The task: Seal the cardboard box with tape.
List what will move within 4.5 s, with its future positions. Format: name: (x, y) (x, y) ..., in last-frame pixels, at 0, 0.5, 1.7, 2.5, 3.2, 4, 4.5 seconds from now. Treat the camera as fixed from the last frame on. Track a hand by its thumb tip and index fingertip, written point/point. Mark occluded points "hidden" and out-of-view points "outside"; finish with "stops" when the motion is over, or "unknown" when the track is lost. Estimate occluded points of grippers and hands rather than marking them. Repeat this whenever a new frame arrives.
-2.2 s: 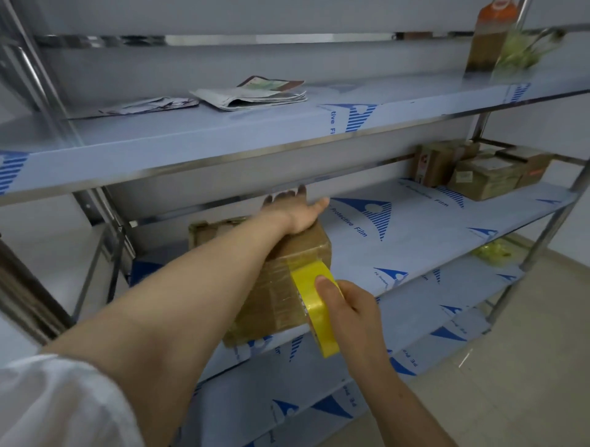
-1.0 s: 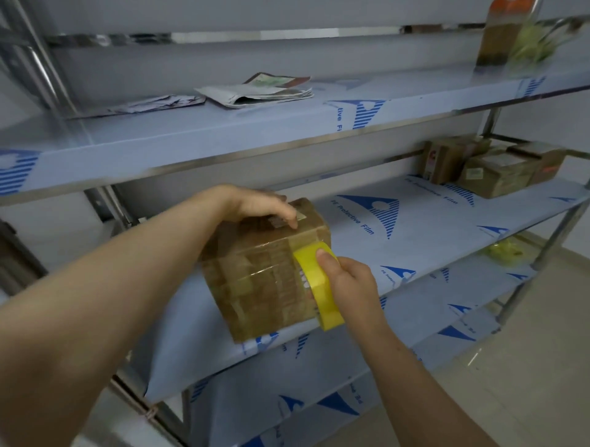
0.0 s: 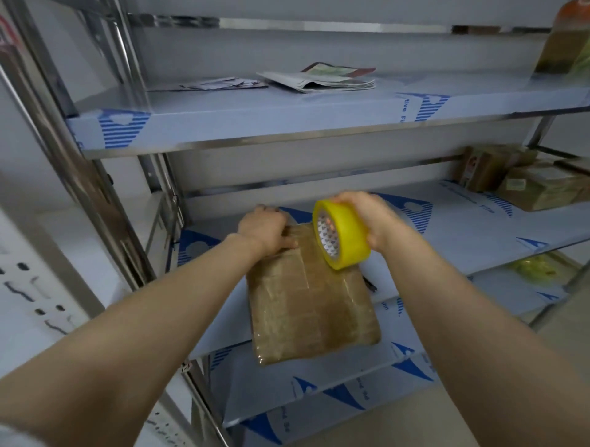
taped cardboard box: (311, 293) (305, 287) (302, 284) (295, 288) (296, 281) (302, 279) (318, 274)
yellow tape roll: (340, 234) (319, 213) (369, 339) (361, 326) (361, 328) (362, 332) (381, 220)
left hand: (295, 241)/(289, 224) (330, 320)/(307, 246) (325, 313)/(307, 244) (320, 211)/(299, 225) (357, 251)/(323, 226) (330, 304)/(330, 265) (335, 222)/(332, 226)
right hand: (323, 196)/(333, 202) (315, 206)/(316, 219) (364, 307)/(368, 338) (357, 306)/(371, 340) (357, 295)/(364, 334) (358, 292)/(375, 330) (375, 188)/(375, 189)

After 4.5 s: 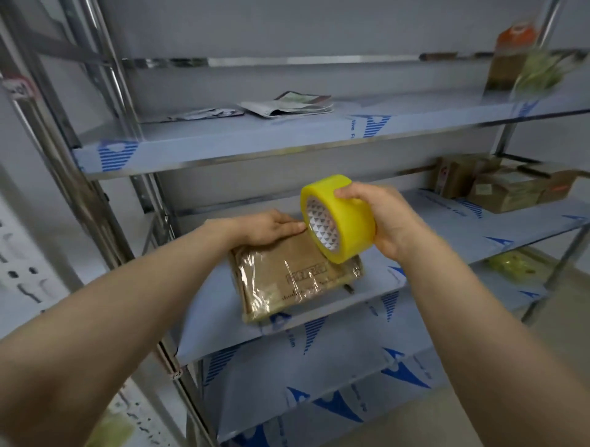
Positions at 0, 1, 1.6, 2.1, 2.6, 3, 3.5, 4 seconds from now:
taped cardboard box: (293, 272) (285, 256) (284, 255) (283, 257) (294, 290) (285, 308) (284, 296) (283, 289)
yellow tape roll: (337, 218) (357, 268) (343, 281) (336, 274) (349, 245) (311, 240) (296, 222) (316, 249)
left hand: (305, 225)/(305, 230) (291, 200)/(288, 204) (334, 203)/(313, 186) (335, 223)/(318, 195) (301, 242)/(319, 219) (285, 256)/(285, 252) (307, 312)/(288, 248) (307, 299)/(278, 248)
right hand: (328, 191)/(332, 193) (351, 232)/(360, 256) (344, 252)/(353, 282) (337, 241)/(341, 278) (340, 224)/(340, 230) (296, 213)/(302, 227) (293, 208)/(295, 218) (302, 216)/(316, 228)

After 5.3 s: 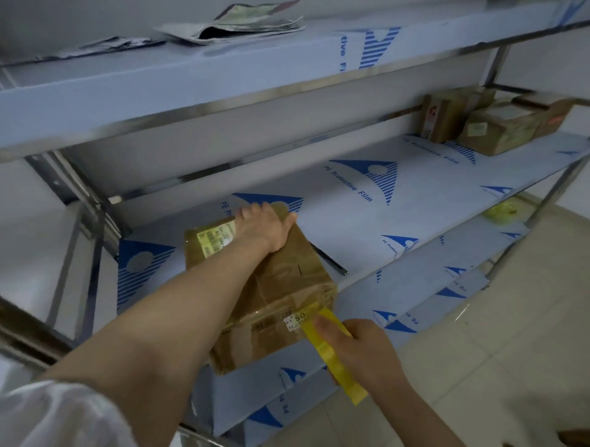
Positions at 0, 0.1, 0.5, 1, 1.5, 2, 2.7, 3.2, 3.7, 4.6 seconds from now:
taped cardboard box: (263, 290) (264, 288) (262, 288) (248, 277) (248, 273) (250, 274) (247, 278) (241, 272) (242, 269) (231, 285)
yellow tape roll: (335, 355) (332, 353) (322, 350) (322, 350) (317, 345) (317, 347) (321, 346) (308, 346) (303, 337) (290, 264)
left hand: (292, 212)/(257, 202) (289, 204)/(258, 202) (277, 196)/(264, 215) (329, 250)/(292, 221) (334, 281)/(298, 221) (318, 276)/(303, 236) (286, 281)/(267, 247) (281, 280)/(265, 248) (288, 275)/(278, 240) (257, 220)/(262, 219)
right hand: (309, 313)/(344, 356) (309, 313)/(338, 360) (310, 308)/(341, 350) (299, 299)/(317, 338) (298, 316)/(306, 333) (298, 317)/(303, 336) (301, 325)/(306, 335) (297, 316)/(294, 337) (292, 309)/(293, 331) (282, 233)/(270, 226)

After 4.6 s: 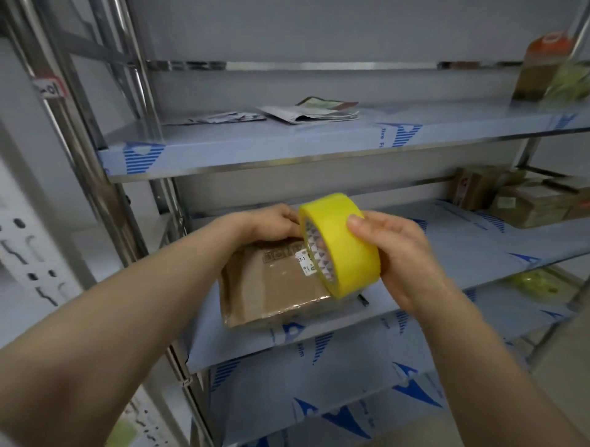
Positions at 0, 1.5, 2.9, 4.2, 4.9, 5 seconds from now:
taped cardboard box: (281, 281) (291, 289) (291, 286) (302, 298) (295, 288) (298, 289)
yellow tape roll: (338, 245) (361, 271) (348, 299) (311, 233) (367, 311) (366, 338)
left hand: (309, 236)/(311, 238) (332, 269)/(309, 210) (363, 224)/(330, 221) (322, 326)/(300, 259) (315, 312)/(295, 253) (316, 313)/(297, 252)
right hand: (338, 225)/(330, 224) (346, 223)/(343, 259) (341, 261)/(352, 304) (305, 205)/(310, 222) (354, 275)/(357, 301) (352, 303)/(362, 336)

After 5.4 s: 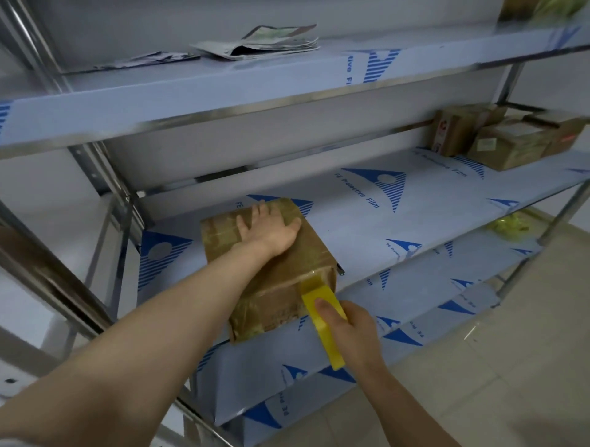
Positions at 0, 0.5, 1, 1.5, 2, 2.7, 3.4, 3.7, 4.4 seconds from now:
taped cardboard box: (269, 267) (269, 265) (263, 259) (263, 263) (264, 268) (267, 272) (263, 266) (262, 267) (274, 299)
yellow tape roll: (325, 326) (318, 316) (321, 318) (327, 322) (314, 212) (300, 178) (338, 270) (330, 296) (321, 246)
left hand: (300, 218)/(274, 202) (295, 208)/(281, 209) (334, 244)/(303, 218) (304, 276)/(293, 243) (277, 196)/(271, 214) (287, 263)/(274, 185) (290, 243)/(265, 168) (288, 254)/(293, 184) (282, 217)/(292, 200)
right hand: (316, 299)/(335, 328) (310, 287)/(331, 315) (311, 282)/(333, 309) (309, 282)/(318, 310) (303, 186)/(300, 187) (306, 110)/(302, 157) (318, 215)/(323, 262) (322, 258)/(325, 291) (299, 235)/(297, 235)

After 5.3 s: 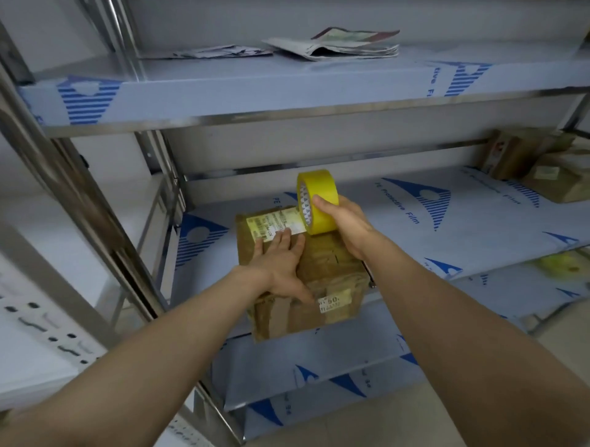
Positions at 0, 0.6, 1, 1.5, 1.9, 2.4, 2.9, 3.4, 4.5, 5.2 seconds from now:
taped cardboard box: (302, 272) (304, 270) (295, 260) (294, 264) (294, 263) (293, 253) (292, 256) (292, 247) (302, 252) (302, 252)
yellow tape roll: (318, 202) (363, 339) (340, 334) (333, 327) (332, 326) (338, 325) (338, 322) (336, 316) (334, 316) (342, 335)
slim dark utility knife: (366, 269) (366, 269) (366, 269) (366, 269) (366, 269) (366, 269) (366, 269) (361, 259) (303, 243) (331, 243)
left hand: (315, 300)/(301, 231) (313, 299)/(302, 232) (301, 289)/(296, 226) (332, 195)/(306, 192) (317, 191)/(315, 188) (361, 237)/(331, 224) (341, 262)/(332, 226) (340, 268)/(331, 222) (339, 280)/(333, 281) (339, 288)/(350, 292)
right hand: (306, 196)/(308, 202) (353, 297)/(356, 329) (328, 296)/(331, 329) (329, 287)/(342, 313) (329, 290)/(342, 314) (326, 286)/(334, 312) (329, 294)/(331, 305) (377, 263)/(373, 263) (319, 264)/(317, 246) (340, 245)/(336, 255)

